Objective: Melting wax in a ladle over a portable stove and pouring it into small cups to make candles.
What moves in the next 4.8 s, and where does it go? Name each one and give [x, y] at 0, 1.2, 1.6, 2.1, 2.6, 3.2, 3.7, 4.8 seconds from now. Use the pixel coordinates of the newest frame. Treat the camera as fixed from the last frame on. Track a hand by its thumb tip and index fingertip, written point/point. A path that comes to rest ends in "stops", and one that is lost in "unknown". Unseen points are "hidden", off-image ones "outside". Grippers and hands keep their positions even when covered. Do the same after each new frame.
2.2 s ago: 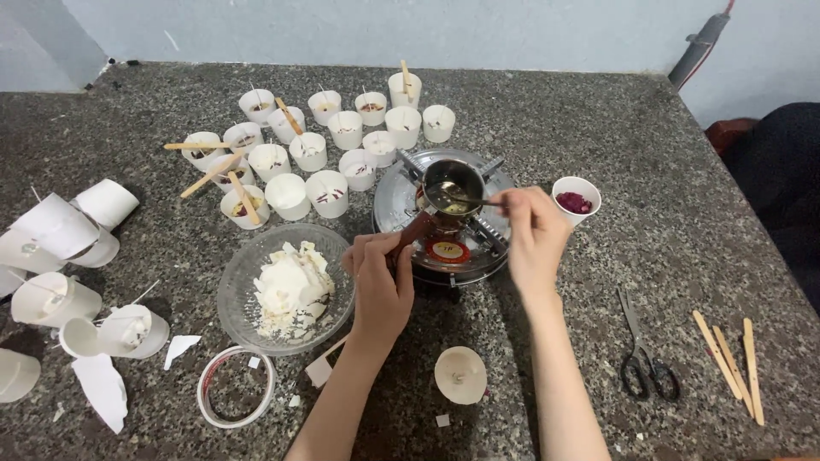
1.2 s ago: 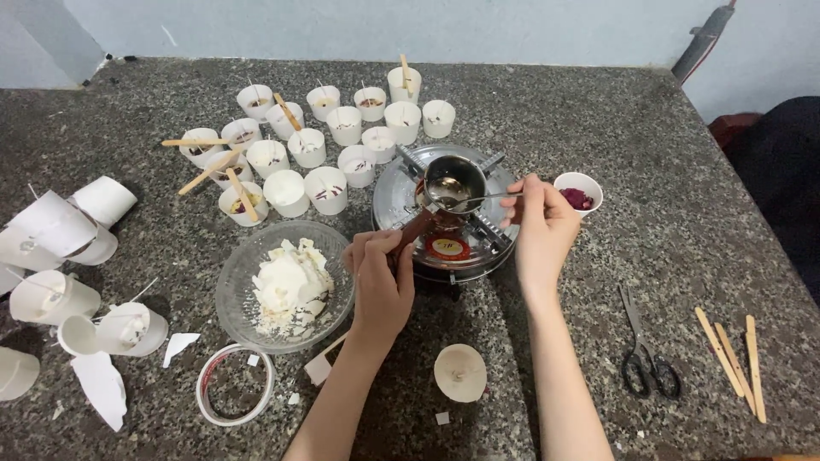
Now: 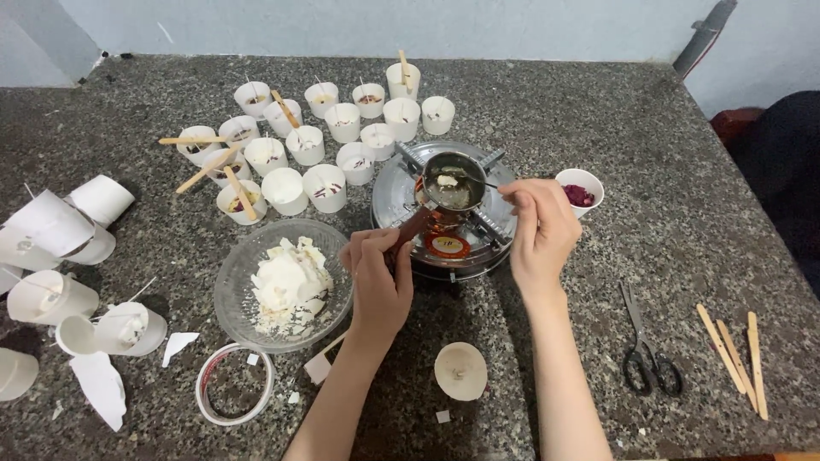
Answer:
thin metal spoon: [480, 182] [479, 185] [476, 195] [472, 198] [470, 200] [483, 185] [496, 183] [486, 190]
right hand: [526, 187]/[502, 191] [522, 192]/[500, 196] [512, 193]/[490, 198] [510, 194]/[488, 199] [499, 197]/[483, 202] [520, 188]/[501, 195] [546, 173]/[519, 183] [528, 181]/[506, 190]

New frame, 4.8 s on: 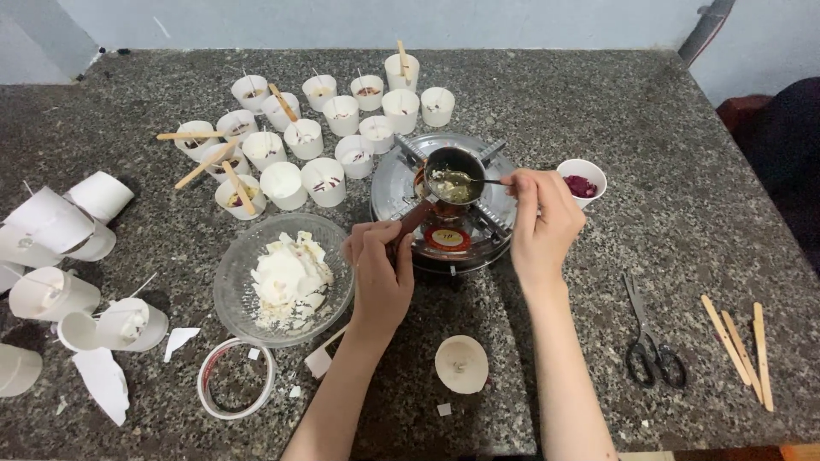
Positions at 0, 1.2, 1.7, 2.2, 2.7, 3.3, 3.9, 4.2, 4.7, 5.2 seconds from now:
right hand: [528, 171]/[505, 181] [538, 163]/[515, 180] [536, 162]/[516, 179] [526, 166]/[506, 182] [533, 159]/[511, 167] [537, 161]/[514, 173] [534, 161]/[512, 177] [536, 164]/[515, 181] [537, 161]/[516, 185] [537, 160]/[517, 164]

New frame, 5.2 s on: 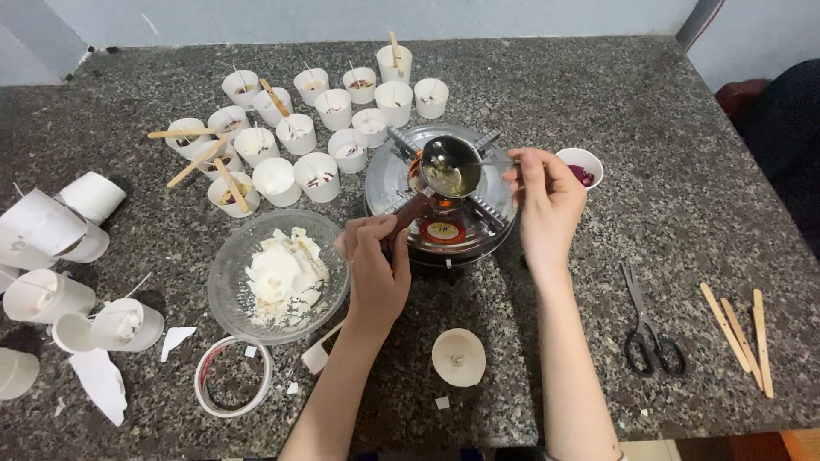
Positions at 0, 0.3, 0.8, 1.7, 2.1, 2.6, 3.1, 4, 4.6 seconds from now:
thin metal spoon: [489, 160] [483, 157] [489, 178] [476, 170] [484, 174] [477, 165] [476, 164] [483, 174] [478, 161]
right hand: [530, 149]/[511, 154] [527, 152]/[504, 147] [537, 151]/[511, 168] [518, 156]/[494, 167] [528, 158]/[504, 171] [522, 158]/[499, 166] [520, 153]/[495, 162] [531, 159]/[507, 169] [520, 155]/[496, 163]

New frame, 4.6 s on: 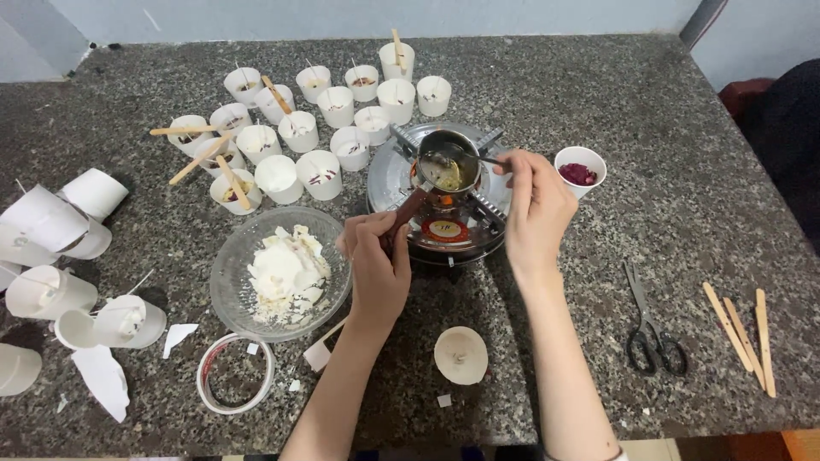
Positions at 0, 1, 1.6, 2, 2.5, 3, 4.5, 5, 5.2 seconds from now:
small dark bottle: hidden [563, 230] [577, 110] [468, 134] [473, 127] [515, 113] hidden hidden hidden
right hand: [524, 152]/[500, 161] [541, 221]/[564, 218] [590, 113]/[585, 104] [442, 140]/[470, 122] [444, 136]/[472, 121] [504, 132]/[528, 103] [526, 132]/[505, 141] [530, 140]/[508, 141] [527, 146]/[506, 151]

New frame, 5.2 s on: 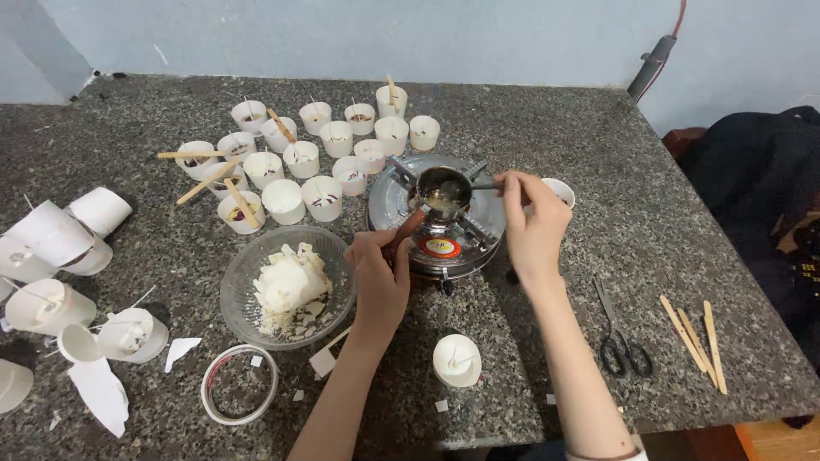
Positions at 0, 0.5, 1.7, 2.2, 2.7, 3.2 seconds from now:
small metal ladle with wooden handle: [437, 199] [438, 201] [516, 309] stops
thin metal spoon: [479, 187] [542, 301] stops
black-handled scissors: [614, 332] [614, 332] [614, 332] [613, 333] [643, 339] hidden
left hand: [404, 242]/[395, 241] [403, 246]/[395, 244] [510, 388]/[503, 373] [514, 384]/[497, 381] [505, 393]/[486, 355] [496, 402]/[472, 363]
right hand: [513, 174]/[495, 178] [527, 202]/[513, 204] [512, 360]/[504, 378] [627, 357]/[634, 356] [651, 361]/[668, 371] [496, 254]/[511, 267]

